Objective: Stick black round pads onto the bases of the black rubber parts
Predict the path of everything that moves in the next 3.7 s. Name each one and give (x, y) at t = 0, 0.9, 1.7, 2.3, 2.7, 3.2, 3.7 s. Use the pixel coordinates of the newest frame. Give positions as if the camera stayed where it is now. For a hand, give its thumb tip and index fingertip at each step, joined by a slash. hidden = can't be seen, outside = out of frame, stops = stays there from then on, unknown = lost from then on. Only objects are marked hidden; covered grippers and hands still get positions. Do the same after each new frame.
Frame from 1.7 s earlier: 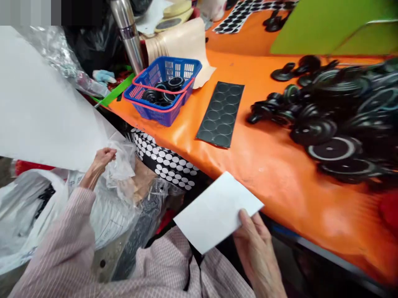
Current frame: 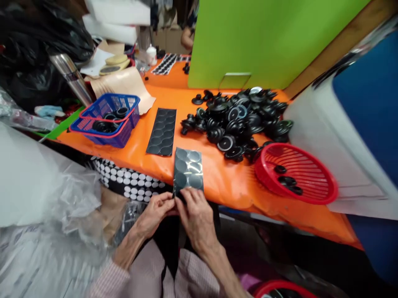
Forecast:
black rubber part: hidden hidden (187, 118) (187, 143) (190, 165) (195, 184) (193, 192)
black rubber part: hidden hidden hidden (211, 156) (219, 164) stops
black round pad: hidden (216, 172) (217, 160) (224, 158) (229, 157) (210, 189) (193, 192)
left hand: (180, 201)/(180, 202) (224, 167)/(216, 168) (187, 123)/(188, 117) (183, 141)/(179, 143) (190, 166)/(187, 163) (192, 187)/(191, 172) (191, 199)/(191, 180)
right hand: (179, 196)/(176, 191) (220, 170)/(215, 171) (223, 169)/(217, 164) (201, 156)/(218, 143) (235, 159)/(229, 154) (217, 188)/(217, 193) (203, 191)/(199, 197)

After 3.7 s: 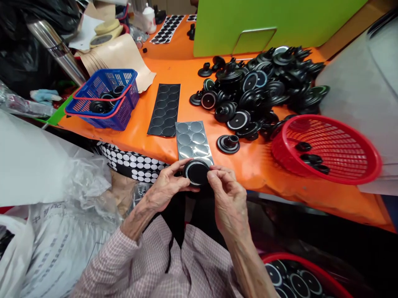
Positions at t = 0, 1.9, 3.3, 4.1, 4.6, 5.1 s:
sheet of large black round pads: (193, 146) hidden (178, 143) stops
black rubber part: (197, 172) (123, 101) (99, 106) stops
black rubber part: (228, 143) (228, 143) (228, 143) (225, 155) (214, 167) (211, 168)
black round pad: (198, 173) (116, 95) hidden hidden hidden hidden
black round pad: hidden hidden hidden (249, 172) (213, 168) (211, 169)
left hand: (196, 180)/(196, 161) (108, 90)/(106, 83) (194, 167)/(186, 173) (227, 141)/(226, 145) (214, 173)/(220, 157) (211, 174)/(218, 158)

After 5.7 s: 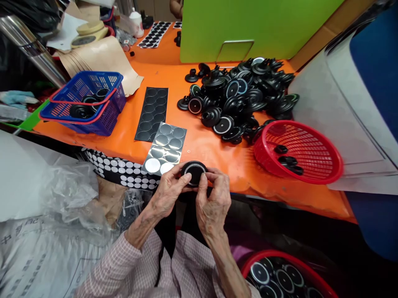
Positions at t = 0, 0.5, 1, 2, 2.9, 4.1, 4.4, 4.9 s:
sheet of large black round pads: (165, 150) (165, 150) (161, 151) (171, 153) (171, 158) stops
black rubber part: (193, 173) (176, 162) (82, 108) stops
black rubber part: (223, 125) (223, 125) (223, 125) (223, 125) (216, 118) (181, 128) (173, 129) (186, 158)
black rubber part: hidden hidden hidden hidden hidden (188, 145) (209, 140) (207, 135)
black round pad: (194, 174) (177, 162) (82, 107) stops
black round pad: hidden hidden hidden (185, 154) (233, 170) (214, 122) (225, 123) (188, 159)
left hand: (195, 174)/(196, 166) (163, 154)/(168, 148) (126, 141)/(126, 142) (167, 151)/(161, 153) (222, 123)/(223, 122) (179, 127)/(175, 126) (170, 126)/(166, 123) (183, 164)/(185, 145)
right hand: (205, 176)/(203, 178) (169, 154)/(175, 163) (147, 150)/(150, 144) (190, 161)/(183, 158) (246, 171)/(238, 177) (194, 138)/(214, 126) (212, 134)/(222, 124) (198, 158)/(196, 160)

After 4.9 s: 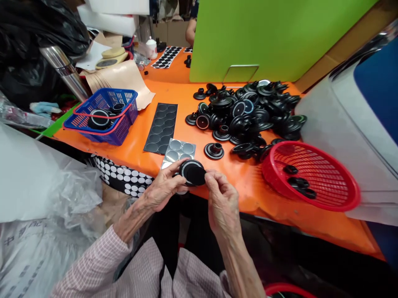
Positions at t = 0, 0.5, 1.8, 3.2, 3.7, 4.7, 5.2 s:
black rubber part: (192, 172) (191, 175) (130, 133) (115, 103) stops
black rubber part: (214, 151) (214, 151) (214, 151) (214, 151) (217, 150) (200, 171) (199, 171)
black round pad: (195, 174) (192, 175) (119, 130) hidden hidden hidden hidden
black round pad: hidden hidden hidden (202, 167) (230, 165) (202, 171) (200, 171)
left hand: (191, 179)/(192, 160) (189, 182)/(193, 164) (117, 124)/(119, 119) (182, 157)/(174, 158) (222, 151)/(223, 144) (197, 173)/(203, 159) (196, 175)/(203, 162)
right hand: (206, 174)/(203, 176) (201, 173)/(199, 178) (119, 120)/(132, 127) (207, 174)/(201, 172) (239, 170)/(234, 174) (215, 172)/(210, 176) (211, 172)/(208, 176)

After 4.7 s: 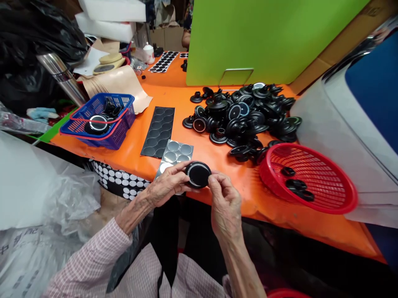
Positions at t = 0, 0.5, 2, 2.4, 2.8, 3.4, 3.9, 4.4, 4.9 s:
sheet of large black round pads: (174, 161) (174, 161) (164, 168) (172, 168) (178, 171) (182, 163) stops
black rubber part: (199, 125) (199, 125) (199, 125) (199, 125) (199, 125) (199, 125) (200, 119) (200, 165) (191, 170)
black round pad: hidden hidden hidden hidden (177, 159) (188, 153) (224, 166) (207, 169) (204, 184)
left hand: (193, 178)/(200, 163) (192, 179)/(200, 166) (146, 148)/(144, 145) (172, 162)/(168, 163) (175, 162)/(174, 166) (192, 153)/(186, 158) (202, 128)/(203, 124) (206, 167)/(203, 154) (189, 175)/(194, 165)
right hand: (211, 176)/(207, 180) (208, 176)/(205, 180) (163, 153)/(164, 150) (176, 168)/(176, 159) (177, 163)/(176, 158) (195, 163)/(195, 158) (232, 167)/(229, 170) (220, 167)/(214, 171) (215, 180)/(211, 187)

